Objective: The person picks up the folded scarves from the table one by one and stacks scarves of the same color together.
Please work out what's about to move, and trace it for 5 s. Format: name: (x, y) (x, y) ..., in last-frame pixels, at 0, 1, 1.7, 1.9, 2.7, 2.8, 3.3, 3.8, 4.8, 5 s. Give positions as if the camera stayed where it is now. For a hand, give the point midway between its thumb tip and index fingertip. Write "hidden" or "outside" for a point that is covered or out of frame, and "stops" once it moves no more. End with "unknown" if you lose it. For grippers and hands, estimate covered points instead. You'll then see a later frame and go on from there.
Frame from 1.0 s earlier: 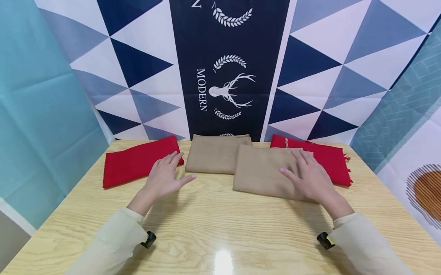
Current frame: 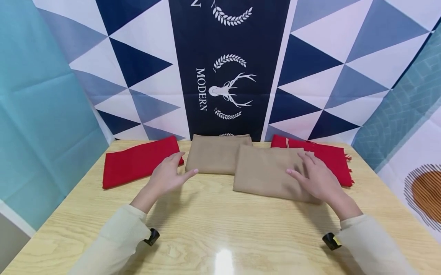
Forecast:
left hand: (197, 161) (198, 159) (200, 160) (199, 160) (205, 159) (205, 158) (208, 156) (211, 154) (220, 158) (223, 158)
right hand: (299, 163) (304, 162) (312, 161) (314, 161) (319, 165) (319, 165) (318, 167) (319, 167) (322, 169) (322, 170)

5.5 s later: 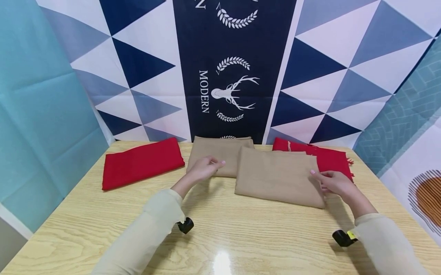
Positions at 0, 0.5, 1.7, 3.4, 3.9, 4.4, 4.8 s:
left hand: (229, 163) (234, 164) (246, 167) (249, 166) (252, 168) stops

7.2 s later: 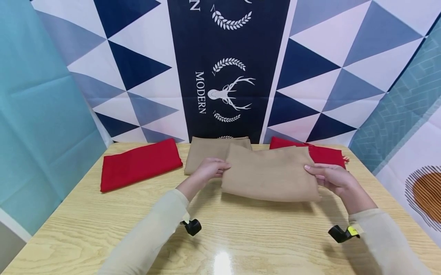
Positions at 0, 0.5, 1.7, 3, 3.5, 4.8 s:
folded beige scarf: (269, 173) (264, 173) (253, 174) (242, 175) (238, 176) (226, 178)
left hand: (237, 165) (232, 165) (221, 167) (209, 168) (204, 168) (192, 170)
right hand: (312, 166) (308, 164) (297, 165) (284, 165) (281, 167) (270, 170)

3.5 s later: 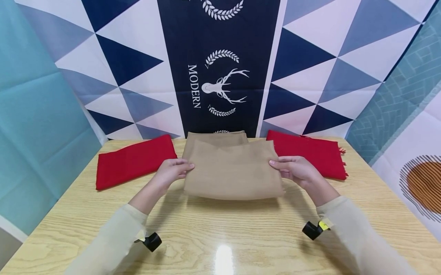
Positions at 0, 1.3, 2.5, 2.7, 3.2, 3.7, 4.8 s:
folded beige scarf: (233, 170) (220, 172) (210, 173) (208, 174) (202, 176) (195, 180) (184, 187)
left hand: (199, 163) (187, 165) (176, 165) (175, 167) (170, 169) (162, 172) (149, 178)
right hand: (276, 160) (265, 164) (256, 165) (255, 166) (248, 166) (244, 171) (232, 182)

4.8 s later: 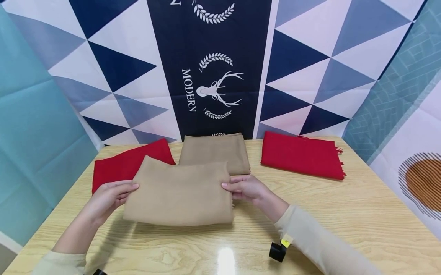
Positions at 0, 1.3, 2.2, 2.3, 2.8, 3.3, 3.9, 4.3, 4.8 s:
folded beige scarf: (180, 192) (173, 204) (164, 204) (163, 204) (164, 206) (166, 208) (167, 211) stops
left hand: (145, 184) (142, 196) (127, 198) (125, 199) (124, 201) (129, 204) (135, 206) (136, 207) (137, 214)
right hand: (228, 185) (221, 198) (215, 197) (215, 197) (216, 197) (217, 197) (216, 202) stops

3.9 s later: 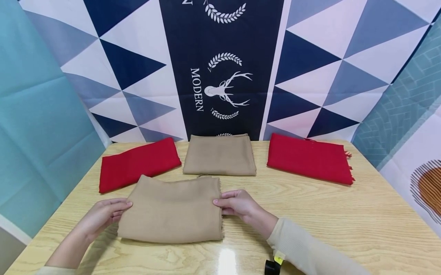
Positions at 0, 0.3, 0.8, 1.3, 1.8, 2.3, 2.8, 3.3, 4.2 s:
left hand: (141, 203) (142, 204) (143, 211) (141, 212) (141, 212) (138, 204) (144, 197) (157, 187) (177, 168)
right hand: (221, 202) (222, 202) (223, 204) (224, 206) (225, 207) (229, 205) (233, 200) (241, 192) (250, 173)

